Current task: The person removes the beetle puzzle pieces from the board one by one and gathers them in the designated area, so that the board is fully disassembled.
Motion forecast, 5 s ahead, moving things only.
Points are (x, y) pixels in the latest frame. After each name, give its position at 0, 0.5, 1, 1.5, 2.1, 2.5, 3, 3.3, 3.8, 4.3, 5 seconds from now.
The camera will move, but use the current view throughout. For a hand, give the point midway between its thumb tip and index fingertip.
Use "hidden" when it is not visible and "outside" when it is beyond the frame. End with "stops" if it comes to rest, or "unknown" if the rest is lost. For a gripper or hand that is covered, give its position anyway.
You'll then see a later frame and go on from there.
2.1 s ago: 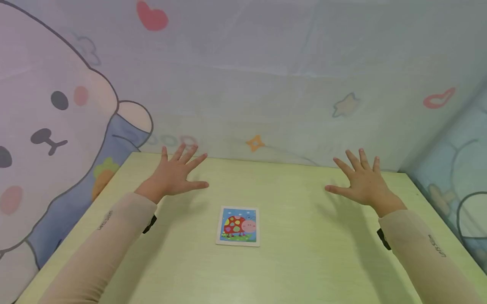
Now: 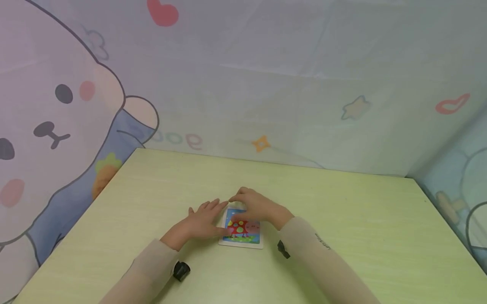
blue corner puzzle piece with yellow spot: (233, 215) (234, 215) (233, 214) (233, 214) (233, 213) (234, 211) (233, 212) (237, 209) (260, 196) (274, 193) (280, 193)

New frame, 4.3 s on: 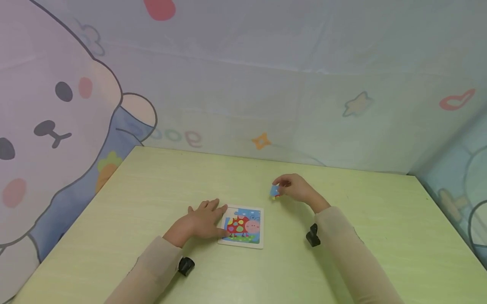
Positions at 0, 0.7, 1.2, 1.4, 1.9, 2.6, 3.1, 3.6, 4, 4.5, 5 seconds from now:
right hand: (273, 185) (277, 184) (277, 185) (277, 186) (276, 186) (267, 178) (251, 187) (240, 201) (236, 208) (236, 211) (237, 212)

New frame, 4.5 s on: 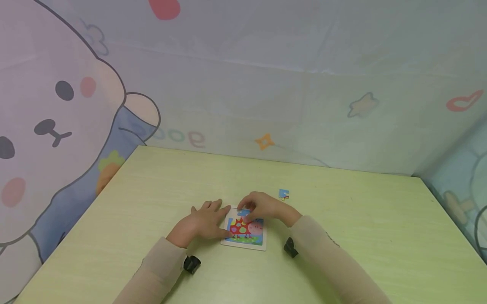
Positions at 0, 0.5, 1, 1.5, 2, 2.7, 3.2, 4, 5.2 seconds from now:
blue edge puzzle piece with red patch: (244, 214) (245, 213) (245, 214) (245, 213) (246, 212) (247, 211) (266, 200) (298, 194) (302, 195)
right hand: (240, 212) (240, 214) (240, 214) (242, 211) (241, 210) (245, 204) (263, 194) (292, 187) (296, 189)

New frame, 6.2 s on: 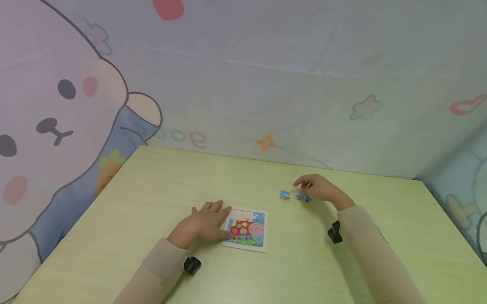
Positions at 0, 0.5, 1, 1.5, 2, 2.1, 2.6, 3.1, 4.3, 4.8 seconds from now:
right hand: (292, 186) (274, 187) (262, 196) (254, 208) (253, 214) (253, 214) (254, 217) (254, 217) (256, 212) (256, 208)

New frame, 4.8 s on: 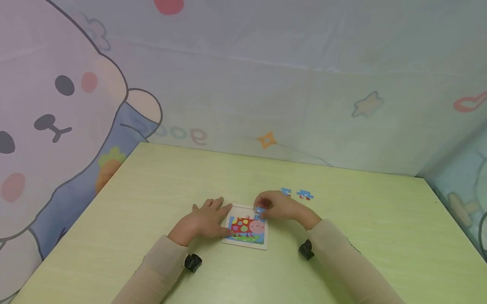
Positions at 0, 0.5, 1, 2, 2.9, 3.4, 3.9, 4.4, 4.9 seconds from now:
blue sky corner puzzle piece: (259, 212) (259, 212) (277, 201) (324, 196) stops
right hand: (256, 208) (256, 207) (273, 193) (316, 188) (317, 192) (316, 188) (294, 180) (259, 192) (237, 208)

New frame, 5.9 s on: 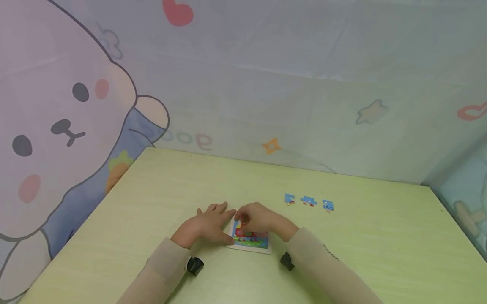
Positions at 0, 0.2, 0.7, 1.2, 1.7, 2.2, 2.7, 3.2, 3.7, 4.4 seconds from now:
blue, red and yellow puzzle piece: (238, 226) (238, 226) (238, 225) (239, 225) (239, 223) (246, 220) (269, 215) (283, 213) (286, 214) (287, 215)
right hand: (236, 222) (237, 222) (237, 222) (237, 219) (237, 219) (244, 214) (267, 208) (279, 206) (282, 208) (283, 207)

